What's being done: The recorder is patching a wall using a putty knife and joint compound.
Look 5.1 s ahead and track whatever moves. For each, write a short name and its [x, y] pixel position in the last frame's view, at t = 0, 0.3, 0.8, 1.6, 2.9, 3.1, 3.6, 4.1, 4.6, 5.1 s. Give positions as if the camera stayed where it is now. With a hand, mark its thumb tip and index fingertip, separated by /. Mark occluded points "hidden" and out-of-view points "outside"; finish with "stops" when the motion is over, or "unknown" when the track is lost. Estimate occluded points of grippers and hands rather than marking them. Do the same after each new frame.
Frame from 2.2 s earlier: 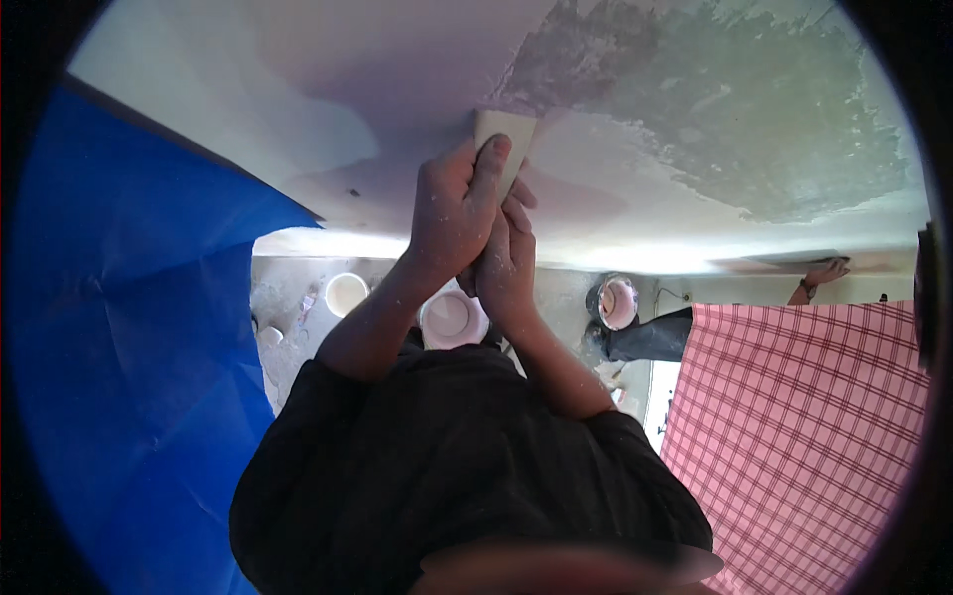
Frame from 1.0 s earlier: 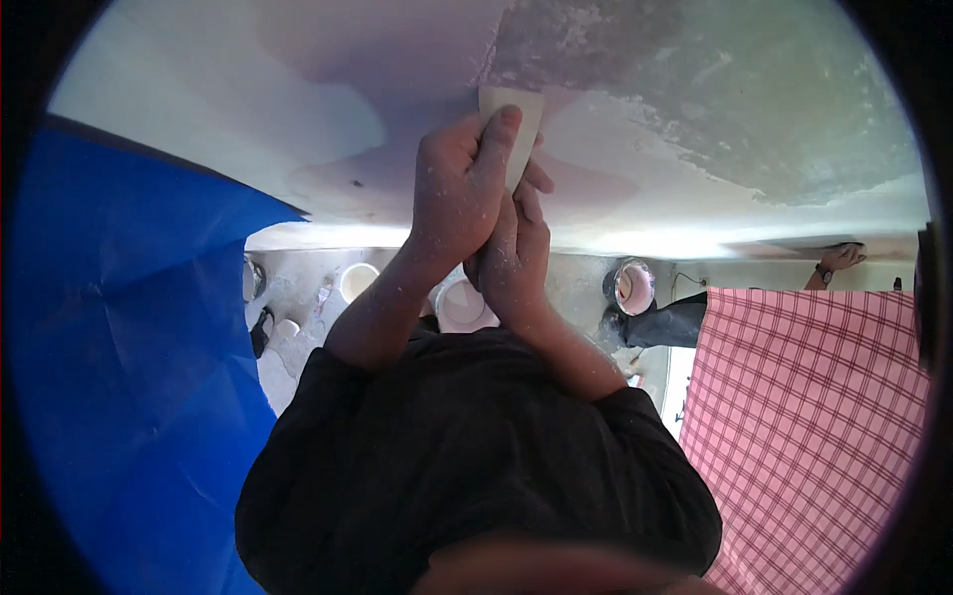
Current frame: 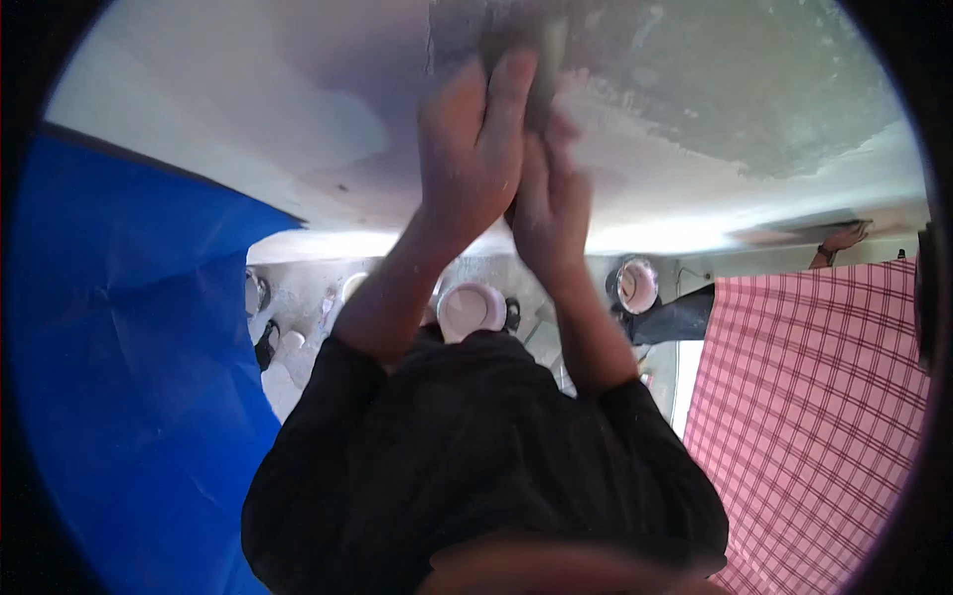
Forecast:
metal putty knife with wooden handle: [527, 97] [524, 153] [533, 135] [557, 118] [553, 125] [572, 128] [696, 198] [725, 198] [743, 201] [751, 197]
left hand: [532, 58]/[557, 92] [535, 119]/[547, 152] [541, 101]/[558, 137] [568, 86]/[583, 127] [567, 91]/[574, 125] [585, 101]/[589, 131] [715, 197]/[707, 202] [729, 206]/[721, 209] [681, 135]/[702, 102] [679, 131]/[692, 88]
right hand: [521, 146]/[504, 137] [525, 189]/[501, 188] [523, 183]/[508, 186] [553, 164]/[528, 191] [550, 162]/[528, 188] [570, 173]/[547, 199] [689, 221]/[672, 215] [729, 210]/[714, 209] [748, 206]/[730, 221] [756, 200]/[738, 213]

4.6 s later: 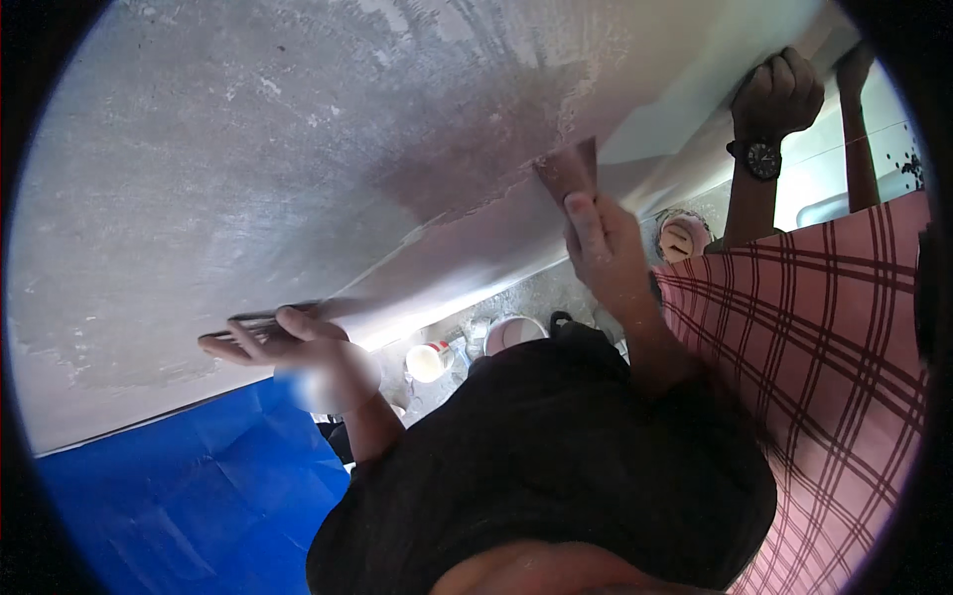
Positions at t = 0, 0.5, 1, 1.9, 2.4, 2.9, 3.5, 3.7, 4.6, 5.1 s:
metal putty knife with wooden handle: [575, 184] [590, 161] [610, 119] [626, 135] [623, 142] [694, 121] [617, 141] [727, 81] [666, 19] [623, 107]
left hand: [296, 310]/[241, 320] [297, 302]/[245, 294] [292, 304]/[251, 294] [290, 308]/[247, 299] [289, 313]/[244, 308] [290, 305]/[241, 298] stops
right hand: [576, 193]/[576, 230] [593, 166]/[588, 202] [613, 124]/[600, 176] [595, 145]/[611, 95] [586, 159]/[599, 114] [606, 142]/[629, 103] [581, 150]/[596, 120] [669, 88]/[694, 47] [617, 21]/outside [588, 103]/[609, 67]

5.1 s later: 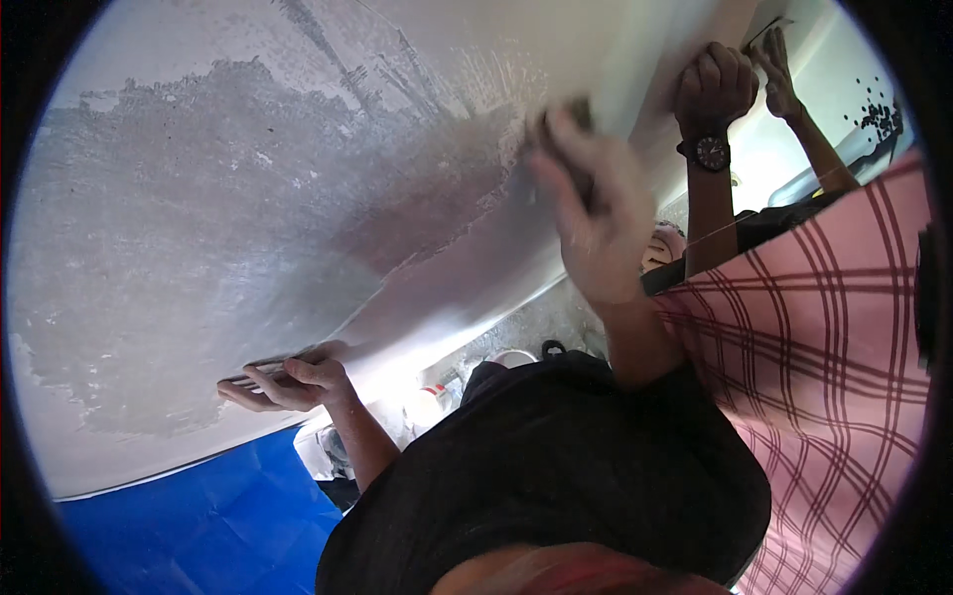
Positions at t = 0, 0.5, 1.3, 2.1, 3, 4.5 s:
metal putty knife with wooden handle: [569, 152] [554, 175] [558, 126] [553, 81] [350, 403] [257, 409]
left hand: [287, 366]/[240, 361] [284, 365]/[243, 359] [285, 362]/[245, 357] [288, 357]/[249, 352] [321, 425]/[307, 393] [279, 391]/[215, 407]
right hand: [536, 153]/[551, 116] [525, 188]/[536, 151] [523, 144]/[534, 101] [508, 96]/[525, 52] [361, 417]/[327, 394] [261, 407]/[241, 401]

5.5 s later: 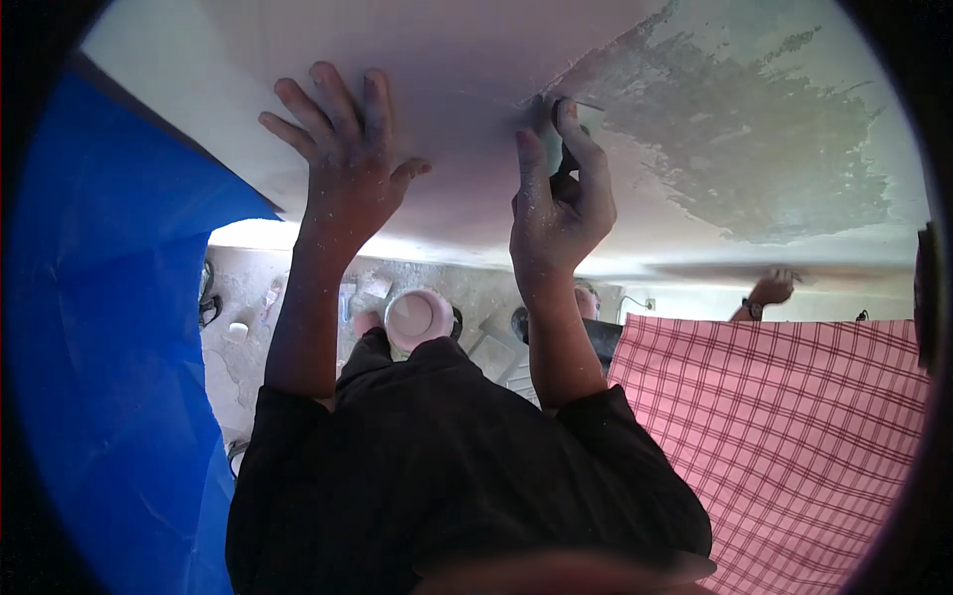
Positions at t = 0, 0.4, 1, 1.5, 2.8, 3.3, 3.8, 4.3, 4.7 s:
metal putty knife with wooden handle: [567, 149] [568, 146] [601, 111] [531, 269] [658, 241] [660, 236] [681, 238] [659, 231] [653, 229]
left hand: [429, 160]/[378, 76] [416, 175]/[360, 98] [464, 240]/[402, 150] [528, 258]/[536, 252] [671, 233]/[653, 248] [672, 231]/[657, 249] [698, 237]/[684, 248] [678, 232]/[665, 240] [675, 229]/[663, 238]
right hand: [527, 134]/[559, 104] [529, 133]/[563, 101] [567, 112]/[607, 86] [533, 289]/[563, 242] [653, 251]/[642, 253] [655, 251]/[646, 252] [672, 255]/[662, 253] [646, 250]/[636, 247] [639, 244]/[630, 242]

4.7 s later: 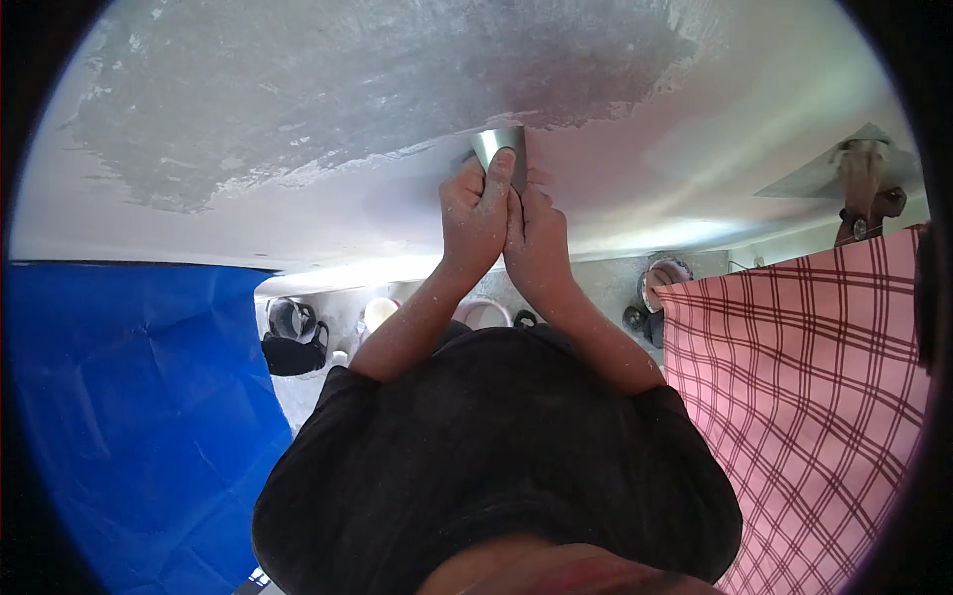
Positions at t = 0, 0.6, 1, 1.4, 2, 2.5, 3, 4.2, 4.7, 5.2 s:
metal putty knife with wooden handle: [506, 168] [500, 170] [503, 161] [429, 155] [383, 293] [376, 328] [313, 254] [185, 183] [226, 208] [388, 273]
left hand: [509, 154]/[527, 172] [498, 164]/[514, 182] [502, 150]/[521, 169] [416, 149]/[437, 158] [355, 273]/[369, 270] [360, 307]/[371, 303] [197, 244]/[192, 232] [212, 197]/[178, 191] [290, 268]/[263, 237] [396, 295]/[406, 291]
right hand: [506, 196]/[507, 198] [501, 201]/[503, 197] [502, 185]/[506, 193] [438, 195]/[441, 181] [390, 307]/[400, 316] [370, 322]/[373, 320] [312, 268]/[297, 232] [193, 189]/[167, 165] [234, 221]/[216, 194] [476, 289]/[486, 269]

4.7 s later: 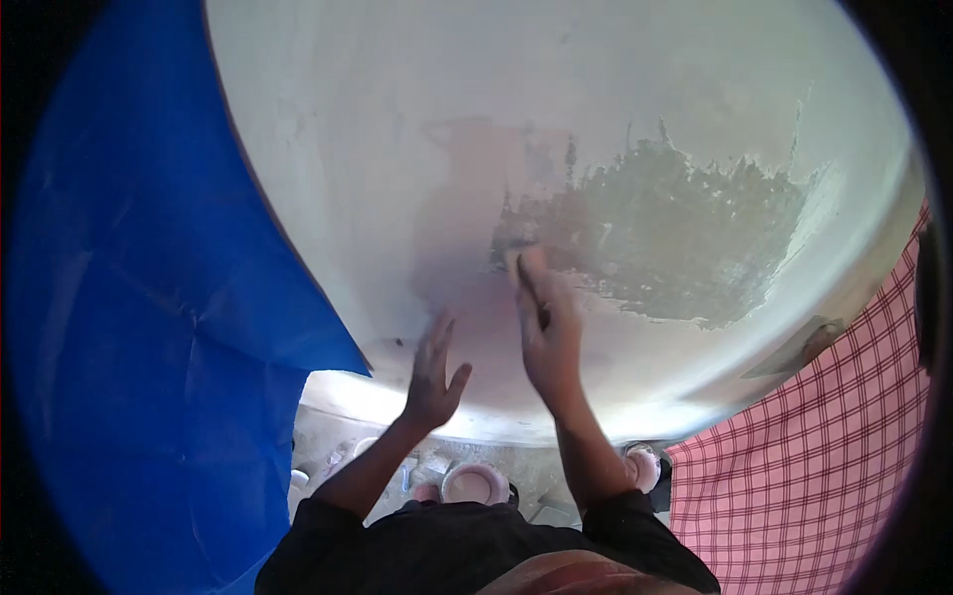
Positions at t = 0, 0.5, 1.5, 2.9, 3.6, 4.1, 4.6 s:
metal putty knife with wooden handle: [532, 283] [538, 404] [580, 341] [578, 344] [593, 334] [581, 337] [578, 325]
left hand: [473, 367]/[457, 325] [542, 423]/[545, 423] [587, 326]/[583, 341] [580, 331]/[580, 348] [597, 321]/[596, 337] [584, 325]/[583, 343] [584, 313]/[582, 332]
right hand: [529, 298]/[531, 265] [595, 429]/[604, 416] [698, 338]/[728, 326] [688, 352]/[720, 337] [672, 363]/[706, 350] [634, 384]/[669, 372] [591, 495]/[589, 487]

